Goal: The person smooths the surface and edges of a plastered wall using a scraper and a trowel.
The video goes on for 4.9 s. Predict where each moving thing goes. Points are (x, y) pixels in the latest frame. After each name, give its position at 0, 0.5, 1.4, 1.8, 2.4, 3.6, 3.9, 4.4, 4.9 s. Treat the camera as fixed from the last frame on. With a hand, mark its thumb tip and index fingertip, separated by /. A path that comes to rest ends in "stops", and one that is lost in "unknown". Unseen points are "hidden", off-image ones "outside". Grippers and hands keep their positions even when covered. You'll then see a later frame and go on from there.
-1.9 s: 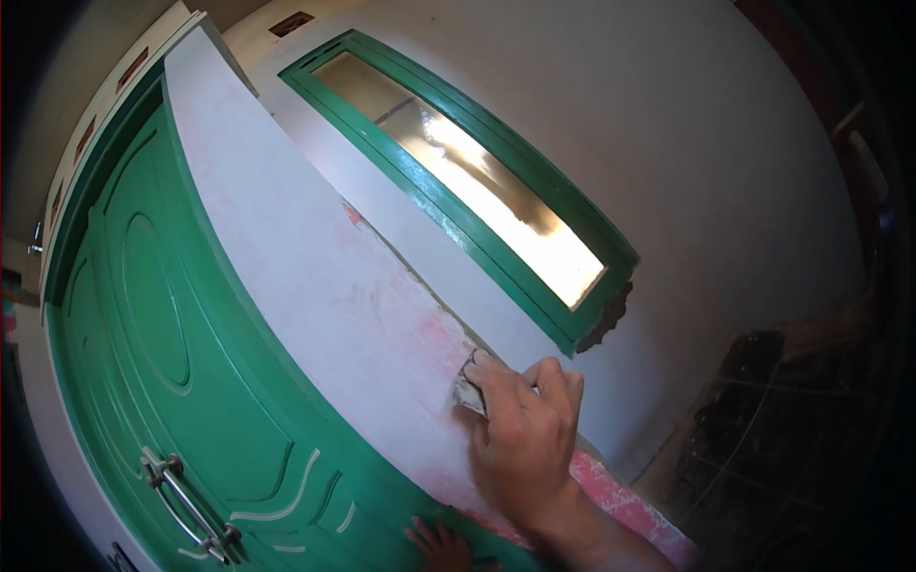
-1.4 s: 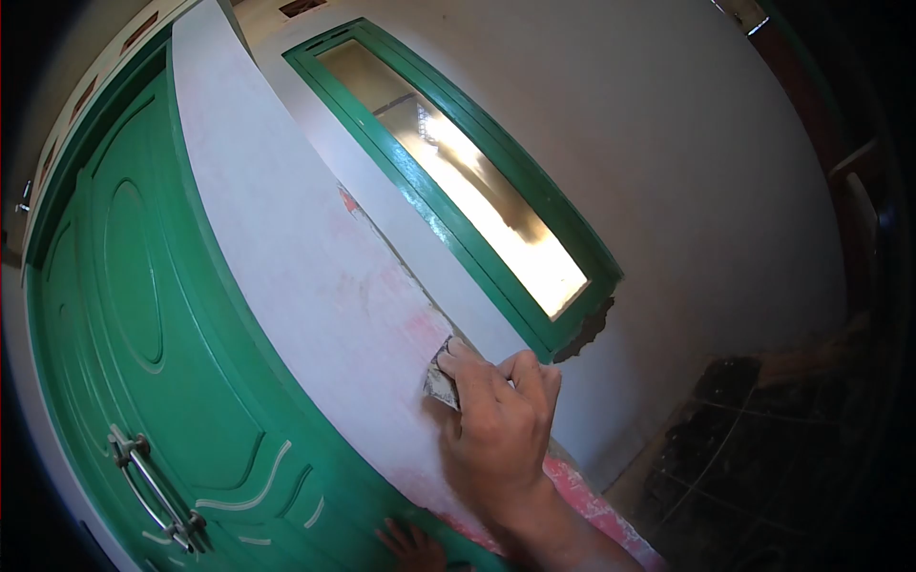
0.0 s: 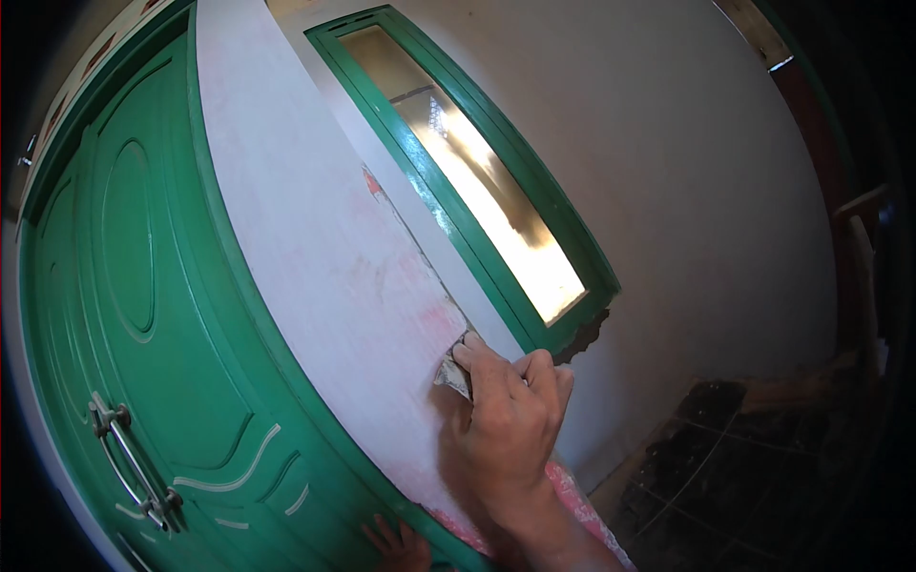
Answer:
small flat scraper: (452, 373) (472, 386) (469, 388) (467, 389) (534, 354) (523, 353) (515, 360) stops

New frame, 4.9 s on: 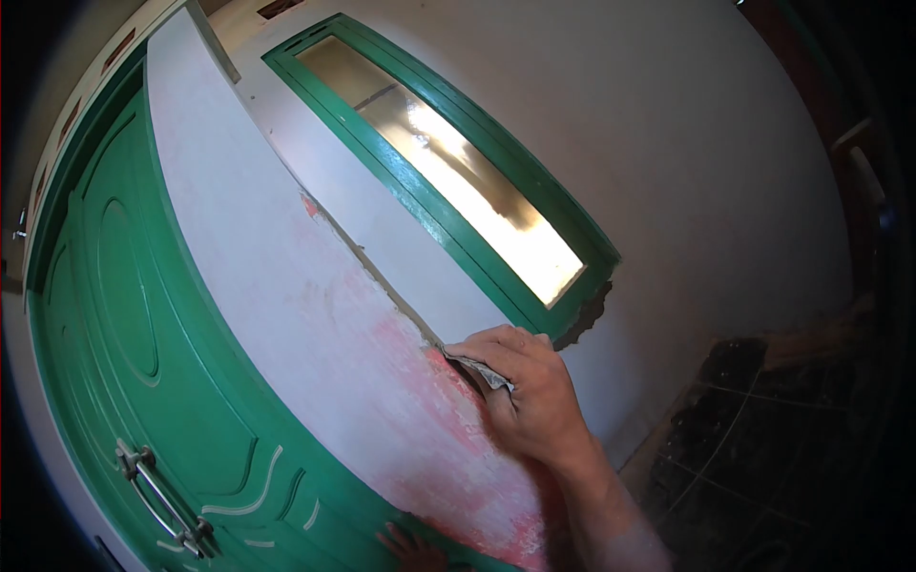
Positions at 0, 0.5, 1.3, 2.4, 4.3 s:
small flat scraper: (479, 369) (477, 369) (474, 368) (453, 387) hidden

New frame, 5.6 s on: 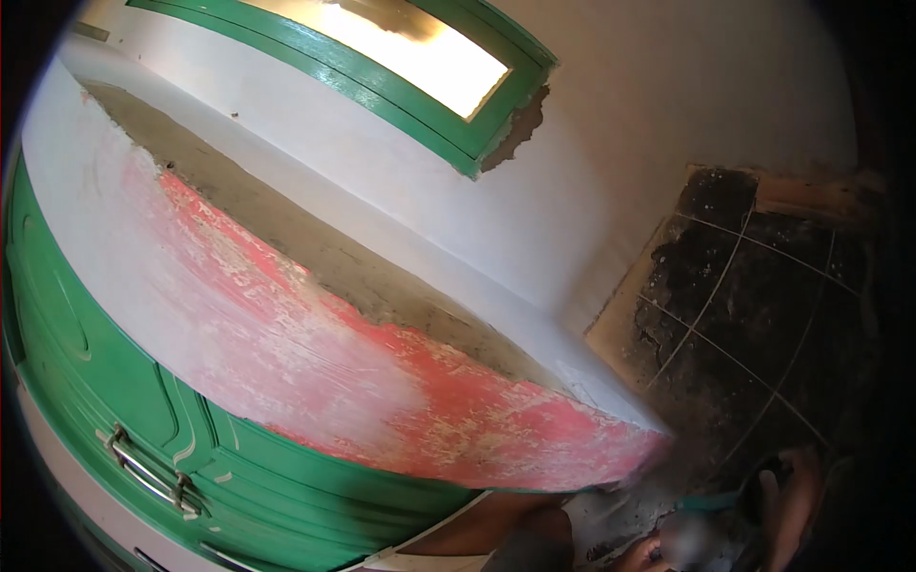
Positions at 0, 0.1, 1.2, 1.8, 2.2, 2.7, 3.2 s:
wooden-handled trowel: hidden hidden (792, 512) (779, 525) (778, 525) (790, 482) (782, 461)
green plastic mortar scoop: (759, 493) (759, 493) (771, 487) (771, 487) (774, 484) (774, 418) (760, 421)
left hand: (669, 563)/(675, 543) (669, 559)/(674, 536) (725, 516)/(719, 480) (715, 534)/(703, 523) (722, 544)/(718, 542) (727, 489)/(723, 479) (703, 489)/(695, 483)

